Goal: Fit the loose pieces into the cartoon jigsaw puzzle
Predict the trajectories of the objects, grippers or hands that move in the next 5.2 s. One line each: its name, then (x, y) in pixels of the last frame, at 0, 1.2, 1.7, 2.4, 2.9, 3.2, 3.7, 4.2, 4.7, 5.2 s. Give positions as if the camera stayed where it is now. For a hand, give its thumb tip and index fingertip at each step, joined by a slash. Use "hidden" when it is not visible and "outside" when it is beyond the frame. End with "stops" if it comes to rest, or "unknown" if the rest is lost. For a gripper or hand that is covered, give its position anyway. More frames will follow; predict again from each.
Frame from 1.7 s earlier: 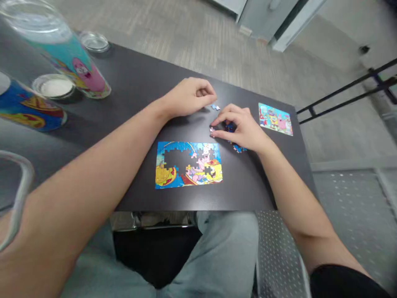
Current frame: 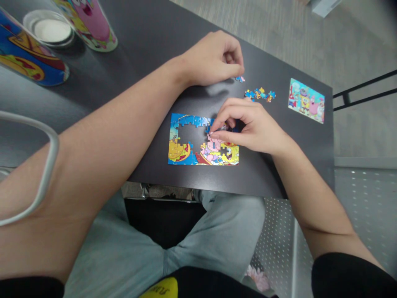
blue and pale pink jigsaw piece: (239, 79) (239, 79) (239, 79) (238, 80) (241, 85) (244, 76) (221, 121) (212, 127) (214, 123) (224, 125)
left hand: (238, 76)/(240, 76) (236, 76)/(238, 76) (239, 78)/(237, 78) (233, 84)/(232, 82) (241, 91)/(239, 79) (258, 65)/(243, 62) (257, 68)/(243, 69) (246, 72)/(246, 70) (248, 71)/(245, 70) (251, 75)/(240, 70)
right hand: (206, 141)/(211, 134) (204, 134)/(207, 128) (263, 75)/(265, 76) (254, 89)/(252, 86) (239, 94)/(239, 83) (243, 93)/(239, 84) (218, 130)/(224, 121) (211, 133)/(213, 129) (212, 125)/(216, 120) (266, 82)/(270, 83)

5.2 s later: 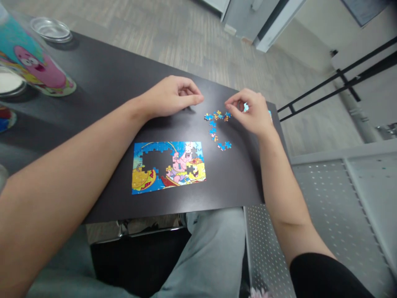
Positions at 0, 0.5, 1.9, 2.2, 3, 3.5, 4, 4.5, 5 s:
blue and pink jigsaw piece: (216, 138) (214, 140) (196, 143) (177, 156) (183, 155) (183, 155) (183, 155) hidden hidden
blue jigsaw piece with pink edge: (221, 147) (221, 147) hidden hidden hidden (221, 147) (214, 141) (193, 150) (191, 148)
right hand: (222, 108)/(226, 108) (212, 146)/(219, 135) (195, 149)/(196, 143) (183, 160)/(179, 156) (193, 134)/(192, 135) (220, 155)/(225, 139) (209, 153)/(214, 140) (193, 162)/(197, 151) (190, 155)/(192, 148)

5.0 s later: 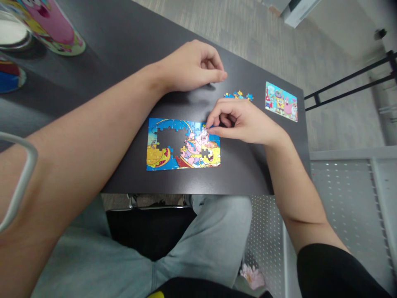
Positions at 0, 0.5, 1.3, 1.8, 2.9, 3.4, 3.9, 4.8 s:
yellow jigsaw piece: hidden hidden (229, 98) (227, 105) (205, 150) (203, 153) (205, 151) hidden
left hand: (230, 82)/(220, 80) (222, 81)/(221, 80) (223, 82)/(218, 80) (223, 84)/(218, 78) (219, 80)/(221, 80) stops
right hand: (204, 136)/(207, 130) (206, 126)/(202, 116) (226, 103)/(225, 97) (226, 114)/(230, 104) (203, 158)/(210, 150) (200, 163)/(206, 154) (201, 158)/(206, 148) (193, 147)/(184, 148)

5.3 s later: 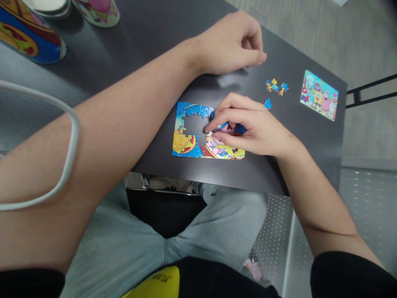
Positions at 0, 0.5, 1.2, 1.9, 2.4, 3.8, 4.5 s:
pink jigsaw piece: (207, 131) (208, 130) (206, 132) (207, 129) (208, 130) (215, 127) (215, 127)
left hand: (250, 62)/(258, 64) (252, 60)/(258, 65) (251, 61)/(259, 64) (251, 61)/(259, 63) (249, 62)/(259, 63) (251, 63)/(258, 65) (255, 68)/(246, 64)
right hand: (216, 136)/(207, 133) (210, 142)/(208, 129) (213, 136)/(207, 130) (212, 132)/(207, 125) (210, 134)/(206, 130) (216, 120)/(211, 112) (264, 86)/(269, 81)

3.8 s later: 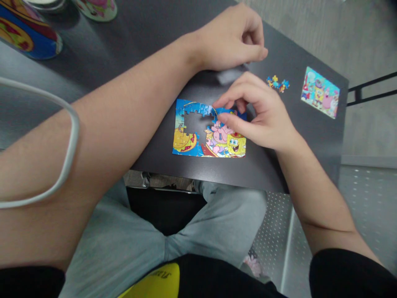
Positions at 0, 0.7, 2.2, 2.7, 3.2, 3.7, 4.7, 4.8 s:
blue and orange jigsaw piece: (270, 82) (270, 79) (200, 127) (203, 131) stops
left hand: (251, 59)/(259, 61) (256, 64)/(247, 61) (255, 61)/(256, 63) (254, 61)/(255, 63) (256, 60)/(257, 62) (259, 65)/(249, 60) (258, 65)/(252, 62) (260, 65)/(253, 63)
right hand: (216, 117)/(211, 109) (265, 83)/(270, 78) (202, 129)/(202, 124) (200, 138)/(204, 125) (212, 112)/(211, 106) (287, 64)/(290, 69) (268, 97)/(279, 92) (268, 98)/(280, 91)

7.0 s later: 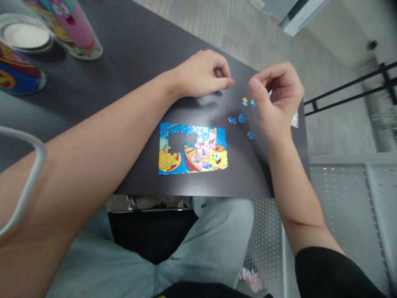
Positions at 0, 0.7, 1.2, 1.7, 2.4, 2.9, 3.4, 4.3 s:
yellow and teal jigsaw piece: (245, 101) (242, 104) (194, 128) (170, 134) (172, 146) (171, 146) stops
blue jigsaw piece with yellow spot: (254, 103) (254, 103) (254, 103) (254, 103) (254, 103) (254, 103) (254, 103) (245, 108)
right hand: (257, 88)/(248, 86) (235, 110)/(246, 105) (202, 142)/(197, 134) (177, 143)/(172, 139) (173, 152)/(175, 152) (175, 151)/(169, 145) (258, 91)/(265, 90) (237, 115)/(242, 109)

